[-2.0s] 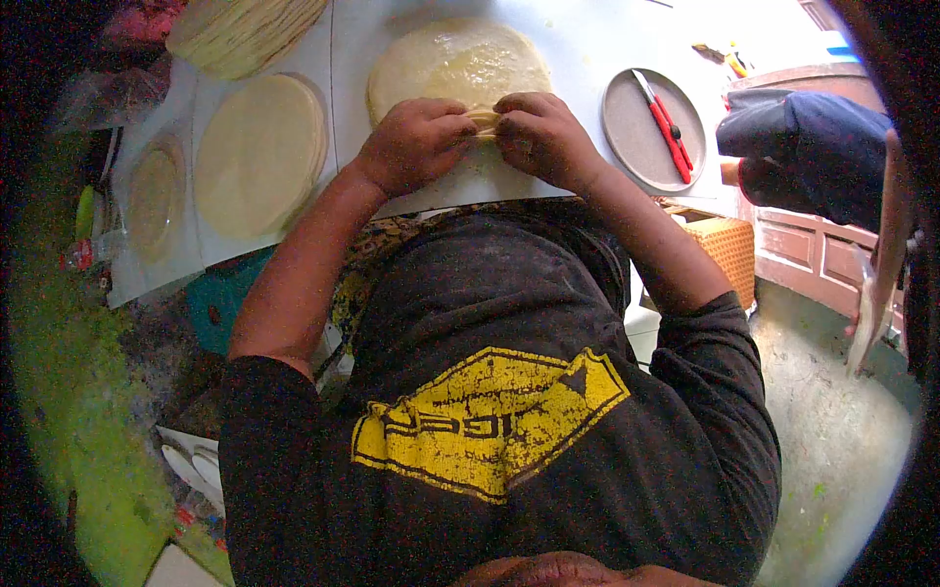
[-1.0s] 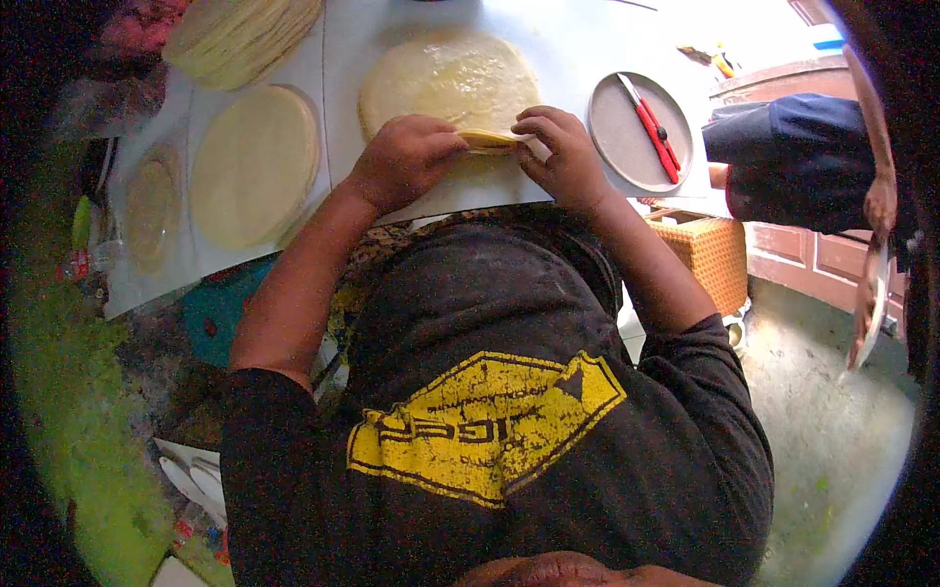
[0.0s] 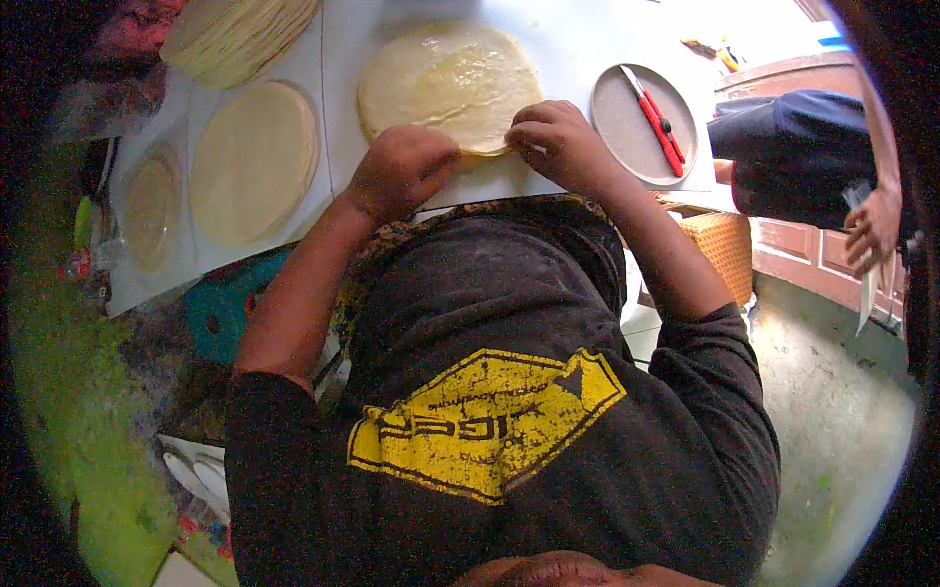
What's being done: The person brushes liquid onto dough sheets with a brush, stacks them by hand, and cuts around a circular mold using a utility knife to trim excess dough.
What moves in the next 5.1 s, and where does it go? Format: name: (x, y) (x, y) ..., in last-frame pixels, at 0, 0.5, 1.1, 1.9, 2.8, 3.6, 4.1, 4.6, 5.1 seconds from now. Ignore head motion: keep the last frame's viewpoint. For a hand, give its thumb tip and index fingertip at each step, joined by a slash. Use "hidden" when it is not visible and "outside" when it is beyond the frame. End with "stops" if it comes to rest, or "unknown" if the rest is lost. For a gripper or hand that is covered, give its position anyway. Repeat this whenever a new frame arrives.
left hand: (451, 168)/(451, 155) (450, 161)/(457, 147) (453, 171)/(458, 152) (449, 155)/(457, 140) (461, 157)/(456, 149) (460, 159)/(463, 142) (459, 162)/(462, 140) (459, 147)/(469, 129) (463, 152)/(469, 138)
right hand: (524, 149)/(515, 140) (519, 152)/(514, 139) (511, 141)/(509, 132) (509, 148)/(503, 134) (503, 152)/(500, 135) (508, 147)/(496, 138) (507, 150)/(498, 137) (505, 148)/(491, 129) (506, 151)/(499, 138)

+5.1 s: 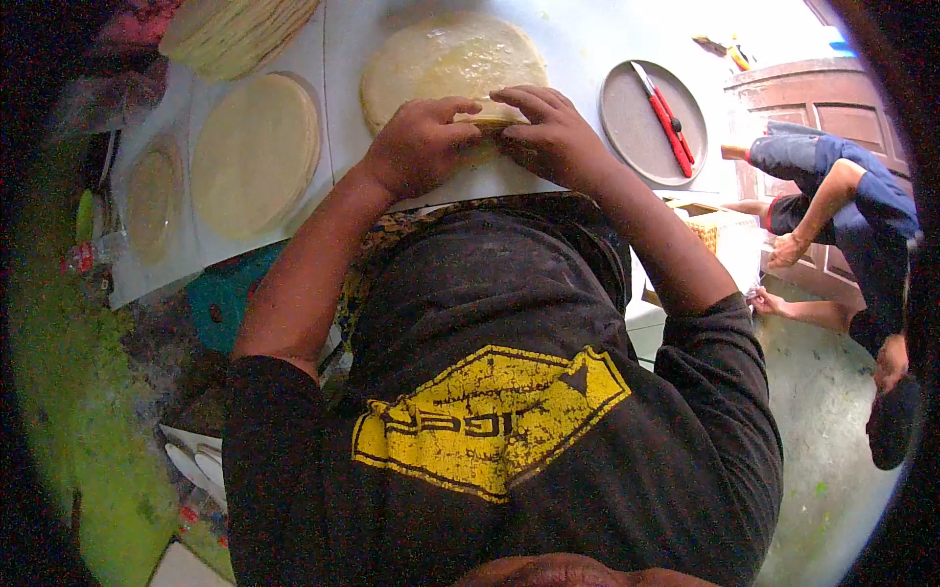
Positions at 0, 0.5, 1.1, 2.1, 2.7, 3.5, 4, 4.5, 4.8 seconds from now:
round dough sheet: (455, 68) (454, 65) (457, 67) (417, 80) stops
round dough sheet: (256, 154) (256, 154) (256, 154) (256, 154) (253, 149) (239, 145) (256, 126) (345, 45) outside
left hand: (471, 147)/(477, 133) (474, 146)/(479, 129) (467, 159)/(474, 141) (291, 216)/(278, 193) (244, 231)/(237, 206) (247, 220)/(239, 196) (212, 190)/(207, 182) unknown
right hand: (515, 146)/(507, 134) (514, 150)/(499, 131) (505, 152)/(494, 137) (423, 146)/(408, 131) (291, 179)/(272, 170) (249, 162)/(254, 153) (240, 104)/(238, 102) unknown

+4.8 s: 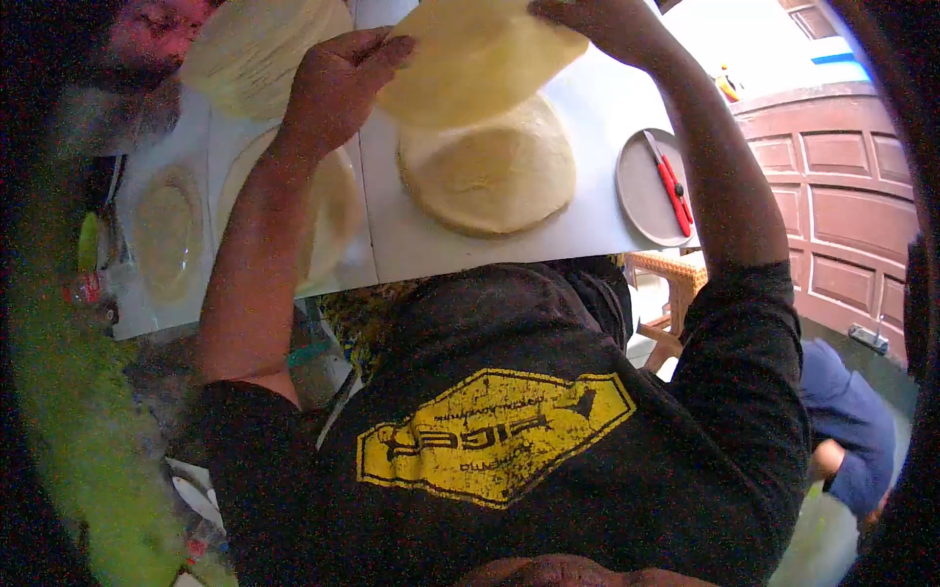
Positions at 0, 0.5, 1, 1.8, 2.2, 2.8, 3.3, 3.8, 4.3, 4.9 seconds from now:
round dough sheet: (477, 56) (433, 160) (431, 162) (417, 166) stops
left hand: (409, 57)/(404, 58) (385, 225)/(401, 206) (382, 232)/(394, 213) (362, 331)/(367, 306) (355, 331)/(355, 322) (327, 416)/(333, 392) (384, 545)/(423, 548) (394, 579)/(433, 583) outside outside
right hand: (540, 10)/(543, 3) (507, 198)/(500, 188) (508, 214)/(495, 201) (498, 307)/(489, 289) (476, 319)/(474, 316) (551, 345)/(552, 332) outside outside outside outside

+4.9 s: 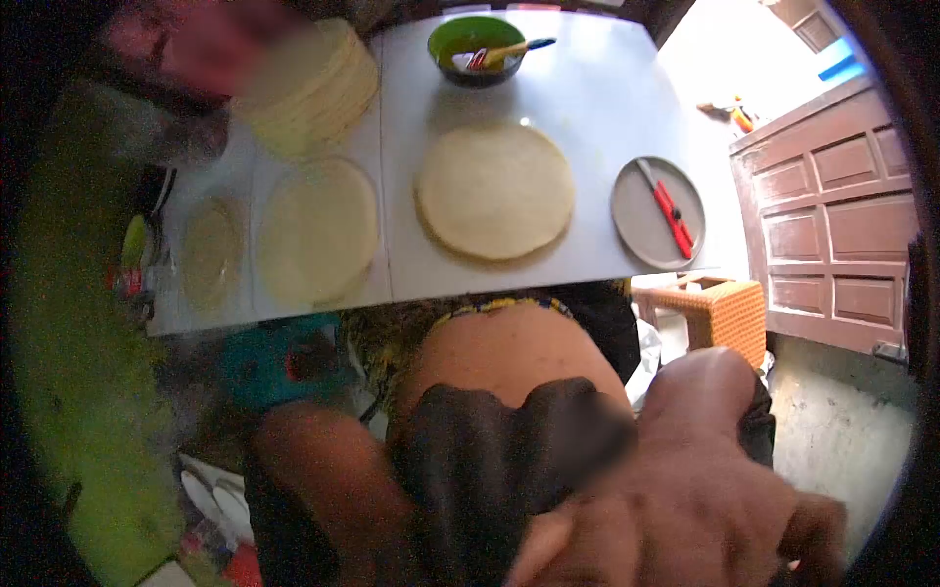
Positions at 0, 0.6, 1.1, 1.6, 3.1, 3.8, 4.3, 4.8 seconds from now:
pastry brush with blue-tipped handle: (508, 53) (508, 53) (508, 53) (489, 56) (451, 41) (481, 13) (436, 240) (486, 239)
left hand: (437, 565)/(471, 554) (417, 549)/(447, 524) (389, 398)/(385, 361) (425, 129)/(417, 109) (387, 64)/(432, 75) (393, 90)/(404, 97) (435, 301)/(422, 254) (339, 306)/(322, 272)
right hand: outside outside (612, 312)/(591, 284) (499, 39)/(513, 55) (451, 31)/(453, 42) (486, 4)/(487, 13) (456, 240)/(448, 230) (506, 237)/(495, 225)

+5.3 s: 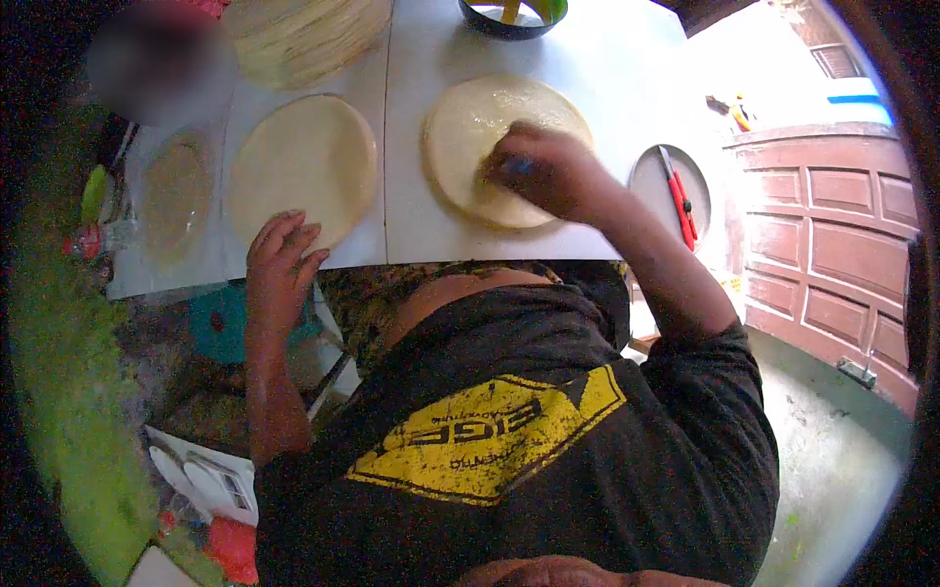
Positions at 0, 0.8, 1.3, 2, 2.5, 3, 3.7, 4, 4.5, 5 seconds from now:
round dough sheet: (303, 173) (304, 160) (273, 144) (253, 52) (532, 46) (500, 143) (497, 151) (497, 151) (506, 151) (444, 124)
pastry brush with blue-tipped handle: (508, 167) (561, 107) (334, 136) (492, 48) (637, 14) (589, 200) (599, 18) outside outside outside
left hand: (318, 254)/(313, 229) (293, 215)/(290, 205) (276, 173)/(270, 158) (160, 123)/(163, 109) (440, 44)/(431, 36) (445, 204)/(457, 186) (456, 186)/(452, 150) (460, 105)/(451, 75) (465, 89)/(459, 81) (505, 154)/(496, 94)
right hand: (508, 165)/(507, 154) (540, 123)/(542, 119) (343, 151)/(341, 128) (283, 5)/outside (608, 43)/(624, 36) (578, 204)/(572, 194) (575, 33)/(574, 38) outside (541, 98)/(547, 81) (673, 188)/(685, 175)

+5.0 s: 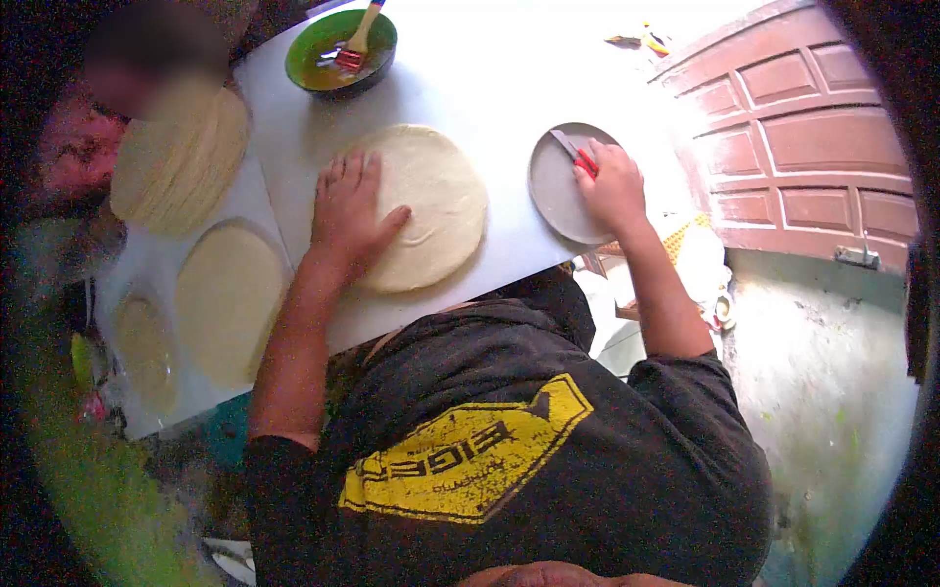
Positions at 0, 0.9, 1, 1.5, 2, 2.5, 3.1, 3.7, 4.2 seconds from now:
red utility knife: (583, 161) (616, 145) (588, 177) (502, 172) (490, 179) (487, 178) (514, 242) (365, 225) (350, 282)
round gray plate mold: (576, 182) (468, 169) (419, 219) (386, 238) (391, 217) (392, 215) (394, 209) (377, 217) (377, 217)
left hand: (402, 209)/(372, 157) (397, 200)/(428, 190) (381, 208)/(415, 194) (353, 268)/(364, 240) (379, 277)/(342, 243) (382, 255)/(356, 220) (424, 252)/(427, 207) (481, 271)/(452, 215) (485, 236)/(476, 210)
right hand: (581, 167)/(591, 146) (596, 123)/(598, 114) (561, 147)/(561, 137) (473, 174)/(475, 151) (466, 176)/(474, 167) (460, 184)/(475, 169) (514, 231)/(506, 228) (400, 213)/(372, 207) (358, 262)/(355, 258)

